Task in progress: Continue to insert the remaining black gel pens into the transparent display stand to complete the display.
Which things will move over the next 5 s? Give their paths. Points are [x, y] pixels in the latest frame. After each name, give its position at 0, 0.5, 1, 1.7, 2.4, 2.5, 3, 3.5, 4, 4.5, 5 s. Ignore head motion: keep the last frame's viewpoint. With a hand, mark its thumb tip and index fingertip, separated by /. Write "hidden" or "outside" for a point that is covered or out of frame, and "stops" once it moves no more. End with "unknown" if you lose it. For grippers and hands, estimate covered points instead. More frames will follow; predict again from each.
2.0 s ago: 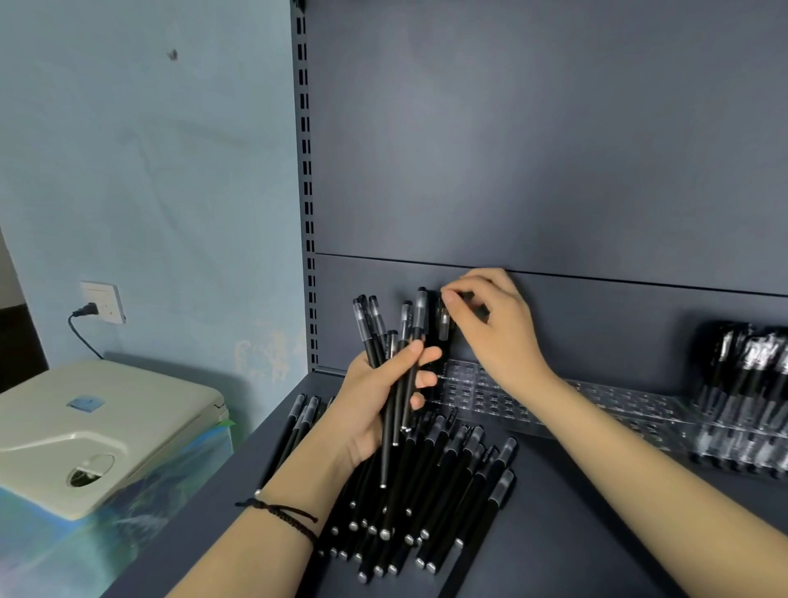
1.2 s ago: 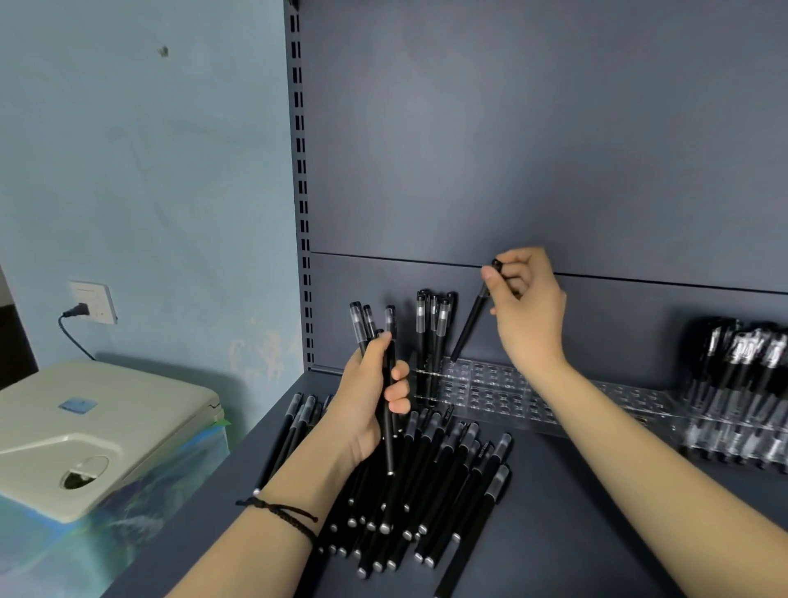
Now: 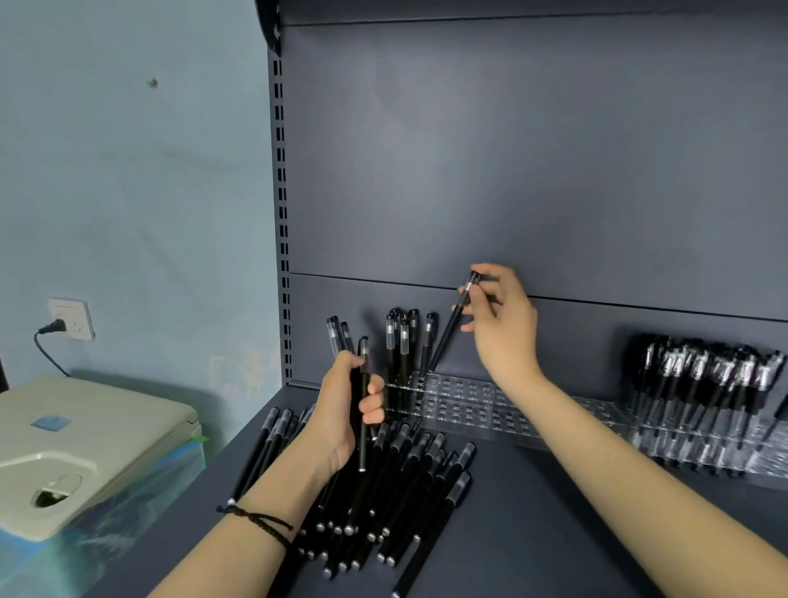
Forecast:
bunch of black gel pens: [355, 382] [354, 378] [377, 377] [361, 388] [377, 396] [377, 398] [383, 398] [379, 400] [389, 411] hidden hidden
black gel pen: [453, 322] [422, 349] hidden hidden hidden hidden hidden hidden hidden hidden hidden
black gel pen: hidden [367, 378] [401, 376] [440, 319] [421, 351] hidden hidden hidden hidden hidden hidden
black gel pen: hidden hidden hidden hidden [392, 377] [398, 377] [465, 320] [448, 347] hidden hidden hidden
black gel pen: hidden hidden hidden hidden hidden hidden hidden hidden [408, 384] [466, 320] [438, 359]
left hand: [368, 362]/[370, 377] [374, 352]/[370, 366] [408, 362]/[412, 349] [371, 353]/[381, 359] [395, 373]/[395, 372] [399, 370]/[402, 369] [397, 360]/[413, 352] [394, 368]/[393, 400] [410, 369]/[430, 372] [379, 357]/[398, 353] [377, 360]/[402, 377]
right hand: [475, 285]/[474, 269] [430, 325]/[419, 310] [407, 328]/[411, 312] [451, 276]/[459, 260] [426, 303]/[430, 304] [409, 315]/[412, 320] [489, 282]/[498, 266] [455, 314]/[451, 296] [428, 336]/[421, 323] [500, 285]/[503, 275] [443, 317]/[436, 315]

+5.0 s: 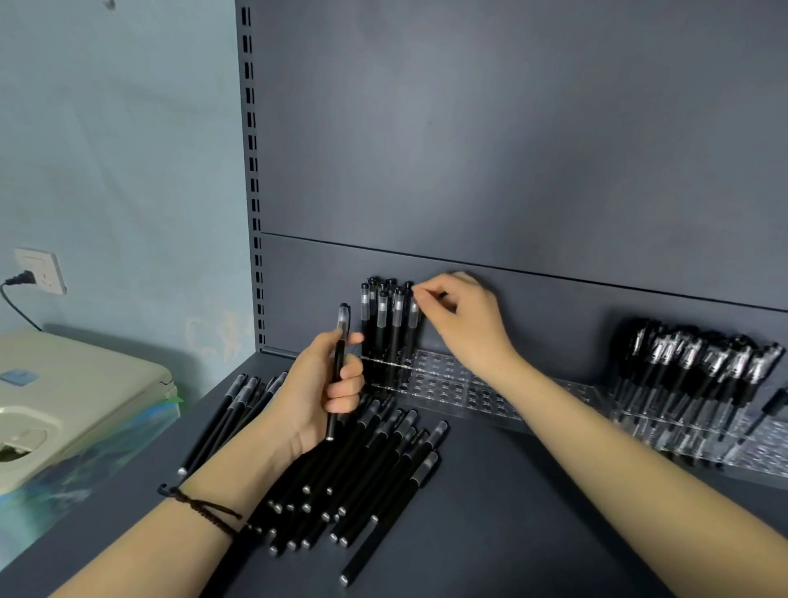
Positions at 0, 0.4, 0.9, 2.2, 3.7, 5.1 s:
black gel pen: [337, 371] [369, 371] [436, 309] [417, 339] [417, 339] hidden
bunch of black gel pens: hidden hidden hidden hidden [491, 477] [566, 380]
left hand: [345, 333]/[369, 353] [380, 346]/[383, 338] [382, 375]/[375, 368] [373, 389]/[364, 381] [403, 389]/[402, 390] [431, 388]/[444, 420]
right hand: [419, 290]/[411, 288] [376, 320]/[374, 322] [453, 269]/[463, 253] [411, 452]/[438, 436] [439, 478]/[457, 457] [553, 352]/[542, 360]

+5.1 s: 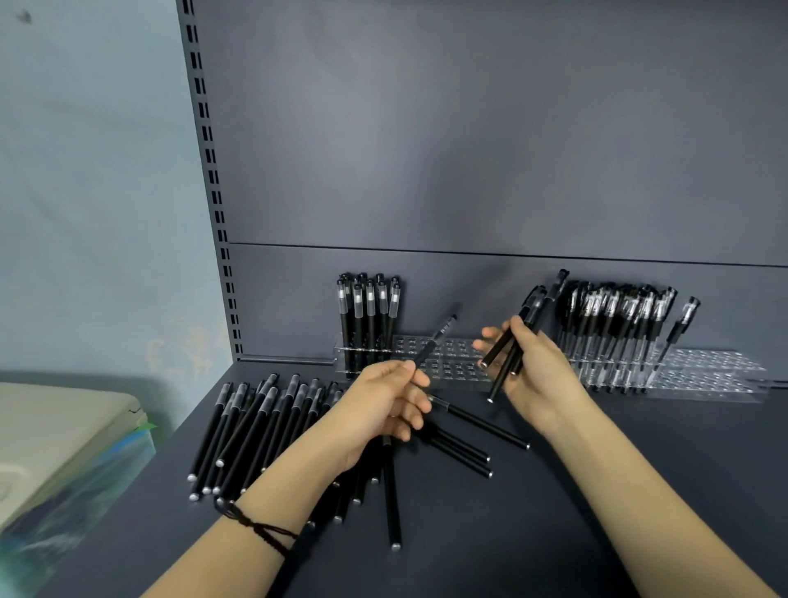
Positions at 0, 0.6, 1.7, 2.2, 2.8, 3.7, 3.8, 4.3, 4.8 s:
bunch of black gel pens: [522, 337] [463, 356] [436, 384] [370, 360] [391, 387] [376, 348] [350, 330] [334, 343] [341, 349]
small bunch of black gel pens: [465, 438] [465, 438] [465, 438] [461, 434] [445, 384] hidden hidden hidden hidden
small bunch of black gel pens: hidden hidden hidden hidden hidden hidden hidden [401, 462] [441, 448]
left hand: [414, 360]/[430, 385] [422, 362]/[449, 379] [456, 380]/[460, 397] [386, 326]/[392, 355] [414, 357]/[424, 377] [403, 325]/[415, 345] [385, 317]/[372, 337] [342, 294]/[361, 331] [354, 305]/[365, 343]
right hand: [509, 316]/[501, 323] [447, 336]/[428, 338] [453, 325]/[431, 314] [428, 437]/[440, 406] [429, 373]/[422, 381] [424, 355]/[403, 367] [408, 372]/[404, 382] [368, 445]/[395, 402] [412, 439]/[440, 427]

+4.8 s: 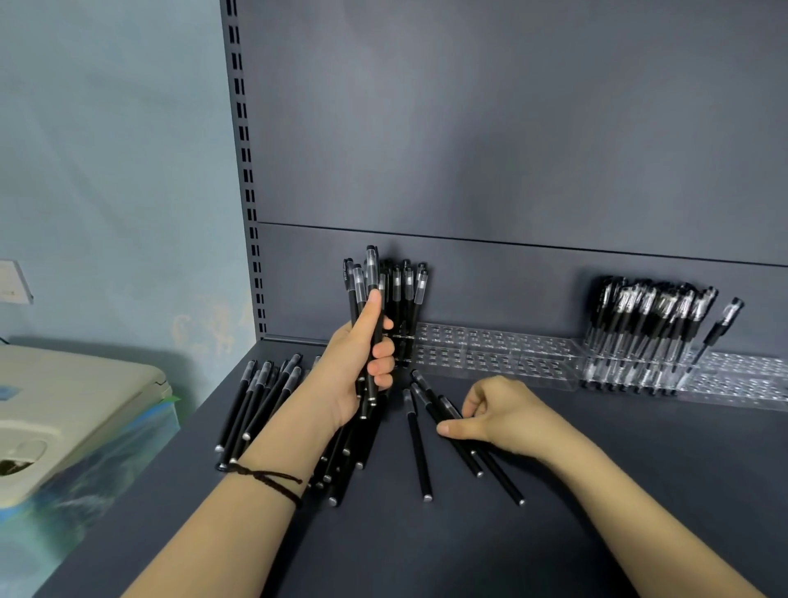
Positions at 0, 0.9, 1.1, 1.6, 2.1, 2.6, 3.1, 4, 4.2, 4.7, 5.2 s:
bunch of black gel pens: [367, 333] [380, 352] [384, 345] [396, 354] [400, 363] [394, 355] [436, 353] [481, 388] [489, 391] [486, 383] [479, 375]
small bunch of black gel pens: [462, 438] [477, 411] [481, 379] [445, 393] [437, 402] hidden hidden hidden hidden hidden hidden
left hand: [382, 289]/[391, 328] [406, 329]/[403, 340] [413, 325]/[408, 335] [428, 336]/[446, 342] [435, 350]/[439, 345] [421, 326]/[429, 326] [481, 360]/[482, 353] [523, 432]/[518, 410] [530, 430]/[525, 408] [524, 408]/[526, 386] [512, 400]/[514, 393]
right hand: [433, 426]/[462, 416] [460, 408]/[469, 423] [467, 368]/[459, 380] [429, 380]/[408, 390] [423, 385]/[408, 418] [422, 378]/[432, 421] [516, 265]/[487, 253] [479, 292]/[440, 318] [487, 282]/[447, 285] [486, 281]/[452, 328] [510, 276]/[475, 254]

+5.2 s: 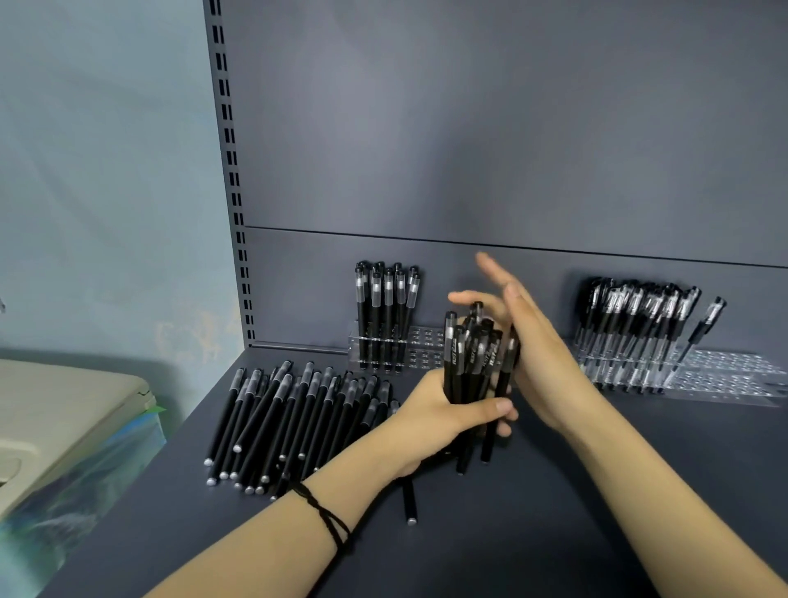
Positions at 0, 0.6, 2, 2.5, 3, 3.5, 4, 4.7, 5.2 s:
bunch of black gel pens: [475, 380] [379, 333] [354, 335] [361, 336] [370, 339] [364, 336] [375, 339] [363, 338] [375, 343]
black gel pen: [500, 395] [480, 285] [424, 302] hidden hidden hidden hidden hidden hidden
black gel pen: hidden hidden [452, 280] [420, 311] hidden hidden hidden hidden hidden
black gel pen: hidden hidden hidden hidden [416, 321] [435, 292] hidden hidden hidden
black gel pen: hidden hidden hidden hidden hidden hidden [406, 328] [459, 278] [435, 302]
left hand: [508, 403]/[510, 396] [411, 331]/[408, 319] [381, 326]/[381, 313] [392, 324]/[389, 320] [402, 324]/[409, 316] [387, 321]/[377, 325] [406, 325]/[397, 320] [384, 313]/[393, 314] [401, 323]/[400, 327]
right hand: [506, 280]/[470, 258] [495, 262]/[514, 237] [471, 242]/[489, 228] [425, 284]/[425, 274] [422, 272]/[425, 256] [442, 251]/[459, 245] [412, 281]/[409, 281] [470, 244]/[477, 229] [456, 244]/[439, 260]

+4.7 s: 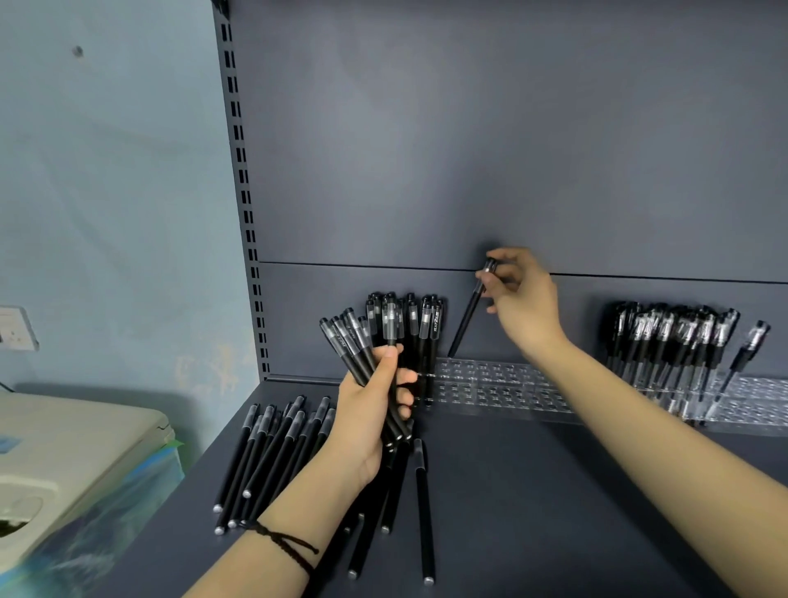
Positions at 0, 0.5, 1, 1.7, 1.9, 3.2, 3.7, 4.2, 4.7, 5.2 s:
bunch of black gel pens: [374, 374] [386, 378] [385, 380] [386, 379] [390, 383] [390, 385] [388, 388] [392, 391] [406, 398] [402, 402]
black gel pen: [472, 308] [448, 335] hidden hidden hidden hidden hidden hidden hidden hidden
black gel pen: hidden hidden [463, 312] [449, 343] hidden hidden hidden hidden hidden hidden
black gel pen: hidden hidden hidden hidden hidden [412, 377] [467, 312] [470, 328] hidden hidden
black gel pen: hidden hidden hidden hidden hidden hidden hidden hidden [424, 387] [485, 318]
left hand: [395, 347]/[405, 347] [413, 357]/[412, 361] [408, 356]/[425, 354] [410, 356]/[408, 362] [423, 361]/[426, 362] [421, 359]/[422, 360] [407, 356]/[418, 369] [402, 351]/[412, 369] [431, 368]/[434, 370] [425, 370]/[422, 374]
right hand: [482, 272]/[488, 257] [467, 273]/[451, 289] [492, 266]/[503, 253] [463, 291]/[456, 296] [411, 331]/[415, 333] [420, 324]/[419, 313] [492, 270]/[500, 258] [474, 291]/[489, 282] [421, 334]/[428, 344] [503, 280]/[511, 259]

